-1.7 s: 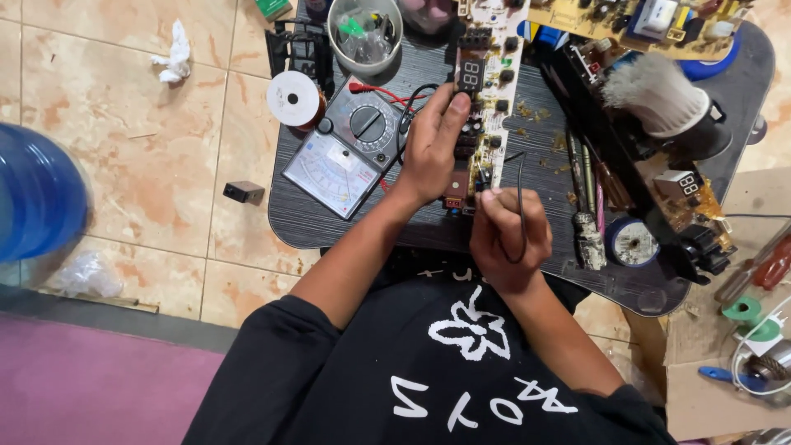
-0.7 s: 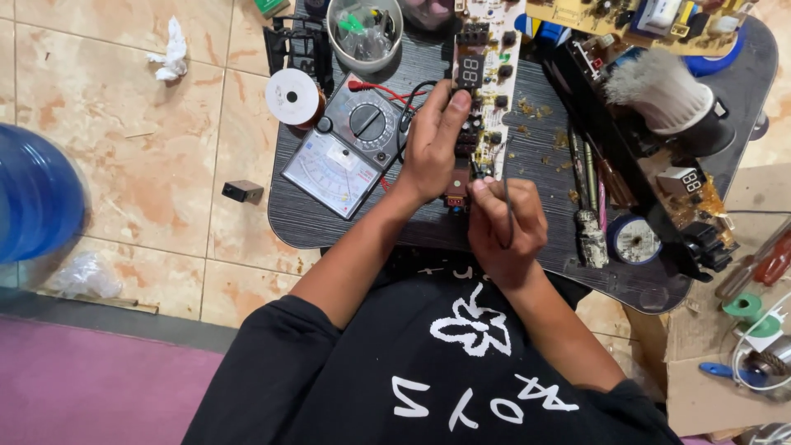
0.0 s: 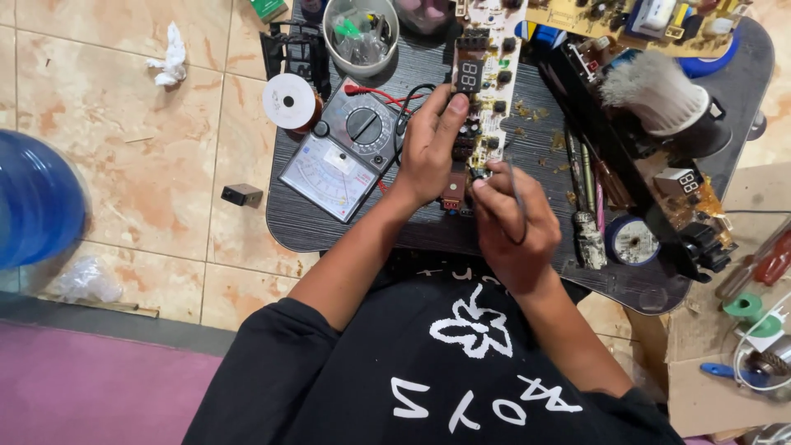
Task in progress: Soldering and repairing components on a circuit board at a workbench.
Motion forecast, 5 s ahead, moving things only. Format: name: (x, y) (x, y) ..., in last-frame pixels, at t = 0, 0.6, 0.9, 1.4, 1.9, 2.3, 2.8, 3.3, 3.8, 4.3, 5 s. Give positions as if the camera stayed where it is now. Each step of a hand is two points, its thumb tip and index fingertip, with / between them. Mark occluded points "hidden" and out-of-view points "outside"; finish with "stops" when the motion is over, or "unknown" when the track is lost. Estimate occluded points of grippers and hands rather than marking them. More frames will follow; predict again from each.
long white circuit board with digit display: (478, 90) (480, 91) (481, 88) (481, 92) (485, 92) (483, 93) (483, 95) (481, 93) (487, 97) stops
black probe pen with cord: (502, 215) (491, 211) (490, 212) (488, 213) (520, 195) (520, 196) (526, 175) (518, 189) (528, 177) (525, 174) (529, 169)
left hand: (461, 99)/(472, 111) (461, 101)/(480, 104) (463, 102)/(479, 104) (464, 101)/(479, 105) (468, 99)/(483, 100) (461, 100)/(488, 81) (445, 110)/(467, 90) (454, 102)/(481, 82) (465, 103)/(486, 81) (462, 106)/(484, 82) (469, 109)/(487, 84)
right hand: (479, 190)/(479, 187) (473, 190)/(470, 184) (473, 186)/(473, 183) (474, 187)/(474, 184) (490, 177)/(498, 177) (488, 182)/(492, 178) (509, 172)/(508, 167) (489, 177)/(492, 172) (513, 173)/(508, 167) (503, 169)/(500, 167) (506, 163)/(502, 173)

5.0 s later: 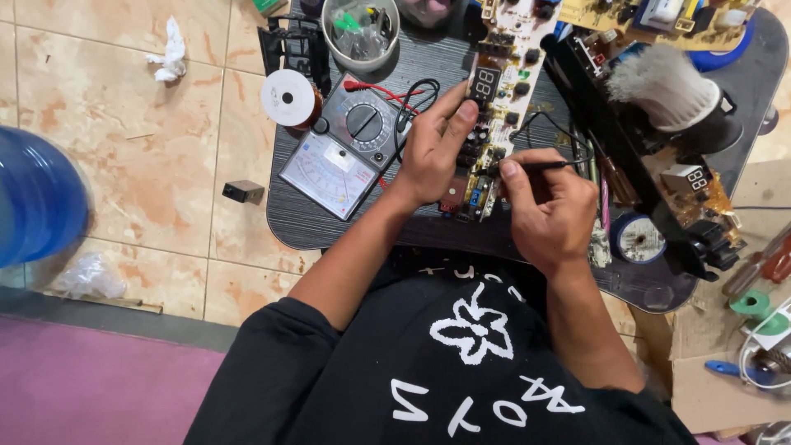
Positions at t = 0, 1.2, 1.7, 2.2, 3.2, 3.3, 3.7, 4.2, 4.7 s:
long white circuit board with digit display: (493, 99) (490, 94) (485, 87) (487, 87) (482, 84) (481, 85) (482, 85) (489, 92) (491, 92)
black probe pen with cord: (533, 167) (504, 199) (500, 215) (511, 201) (488, 218) (488, 219) (497, 213) (528, 176) (528, 173)
left hand: (471, 106)/(490, 79) (470, 104)/(489, 96) (465, 96)/(486, 82) (469, 99)/(488, 81) (461, 91)/(472, 112) (459, 92)/(479, 102) (462, 95)/(483, 87) (468, 101)/(489, 82) (472, 105)/(492, 88)
right hand: (509, 161)/(505, 171) (482, 185)/(485, 183) (483, 194)/(482, 188) (492, 186)/(494, 184) (477, 194)/(472, 190) (479, 195)/(472, 191) (481, 189)/(478, 186) (503, 166)/(498, 163) (502, 168)/(498, 164)

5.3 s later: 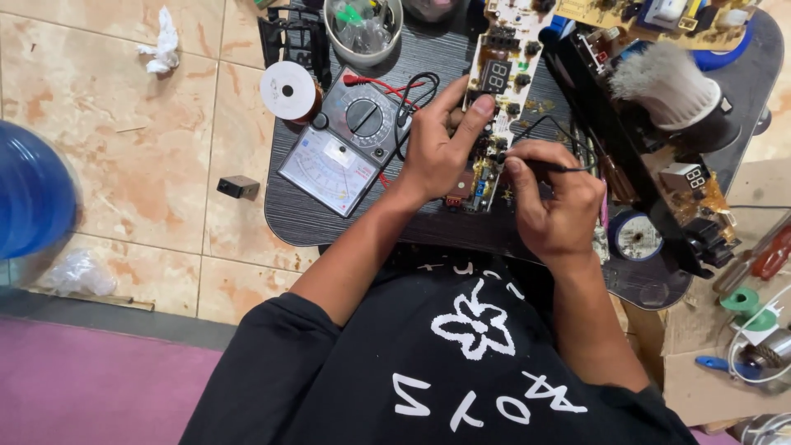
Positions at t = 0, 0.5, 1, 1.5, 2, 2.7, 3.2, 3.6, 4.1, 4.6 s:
black probe pen with cord: (541, 164) (535, 173) (517, 202) (511, 206) (504, 215) (494, 219) stops
left hand: (489, 104)/(496, 82) (486, 102)/(495, 80) (480, 102)/(486, 105) (480, 101)/(481, 109) (478, 96)/(481, 98) (481, 98)/(477, 105) (478, 98)/(476, 105) (479, 95)/(475, 105) (477, 96)/(472, 107) (478, 98)/(482, 101)
right hand: (517, 156)/(513, 153) (515, 162)/(513, 158) (499, 185)/(504, 177) (502, 189)/(497, 183) (496, 191)/(488, 191) (494, 195)/(480, 189) (489, 194)/(476, 188) (491, 204)/(476, 187) (490, 201)/(475, 186) (485, 193)/(480, 186)

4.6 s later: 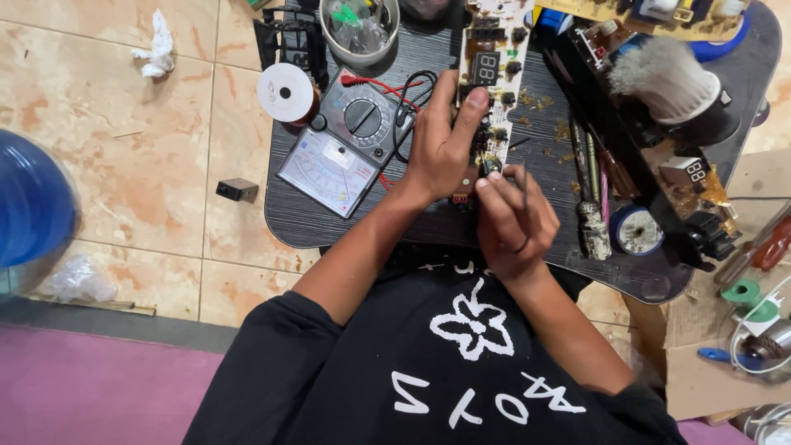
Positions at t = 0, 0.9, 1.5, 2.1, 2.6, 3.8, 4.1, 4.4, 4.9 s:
black probe pen with cord: (493, 218) (493, 211) (492, 212) (492, 212) (505, 214) (509, 211) (506, 211) (497, 211) (505, 210)
right hand: (486, 191)/(481, 185) (488, 196)/(482, 189) (488, 192)/(482, 185) (488, 186)/(480, 185) (493, 181)/(495, 190) (496, 178)/(500, 184) (494, 180)/(497, 186) (482, 188)/(486, 183) (495, 180)/(499, 186)

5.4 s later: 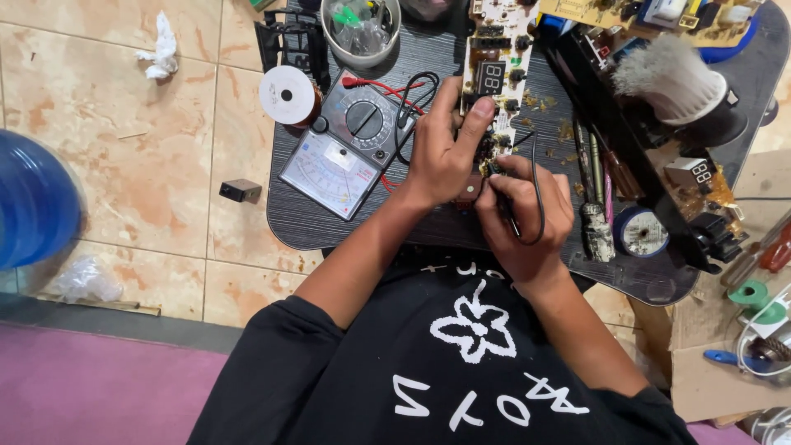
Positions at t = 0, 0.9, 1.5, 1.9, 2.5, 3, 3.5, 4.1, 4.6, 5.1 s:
long white circuit board with digit display: (497, 91) (496, 93) (499, 91) (505, 93) (501, 88) (501, 88) (503, 89) (509, 91) (513, 94) (513, 96)
black probe pen with cord: (506, 210) (507, 206) (590, 194) (605, 161) (584, 127) (581, 132) (567, 121) (583, 129) (566, 148) (547, 146)
left hand: (487, 104)/(477, 110) (486, 105)/(479, 111) (486, 107)/(492, 102) (487, 94)/(512, 83) (486, 100)/(495, 90) (484, 101)/(492, 95) (486, 96)/(477, 115) (494, 100)/(497, 112) (502, 110)/(494, 105) (492, 109)/(496, 99)
right hand: (489, 183)/(496, 182) (496, 179)/(496, 179) (585, 179)/(571, 180) (600, 144)/(576, 142) (570, 114)/(552, 121) (561, 120)/(538, 135) (547, 113)/(530, 124) (572, 120)/(550, 129) (546, 138)/(527, 144) (514, 138)/(511, 141)

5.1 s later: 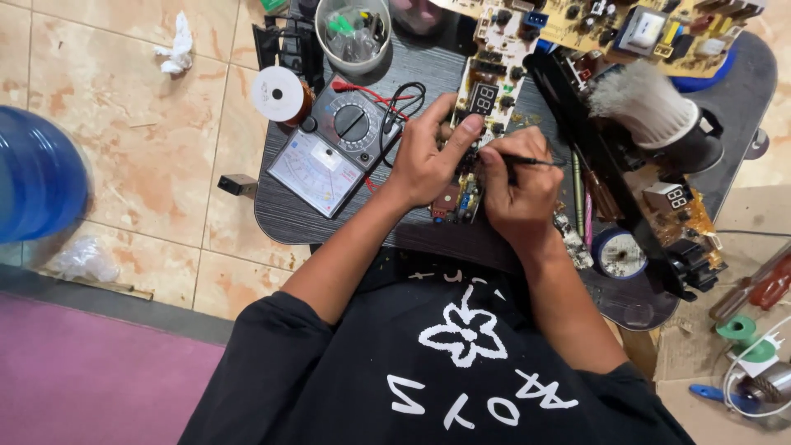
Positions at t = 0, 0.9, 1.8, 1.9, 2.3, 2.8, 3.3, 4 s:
black probe pen with cord: (517, 158) (536, 153) (536, 171) (536, 171) (525, 178) (529, 150) stops
left hand: (468, 119)/(475, 111) (489, 125)/(496, 109) (464, 109)/(486, 108) (465, 111)/(486, 112) (466, 109)/(484, 118) (472, 113)/(486, 121) (470, 116)/(486, 116) (472, 116)/(489, 113)
right hand: (484, 148)/(484, 151) (516, 143)/(500, 161) (523, 157)/(501, 156) (519, 157)/(500, 157) (500, 161)/(489, 159) (511, 139)/(490, 156) (514, 138)/(491, 157) (519, 139)/(494, 157)

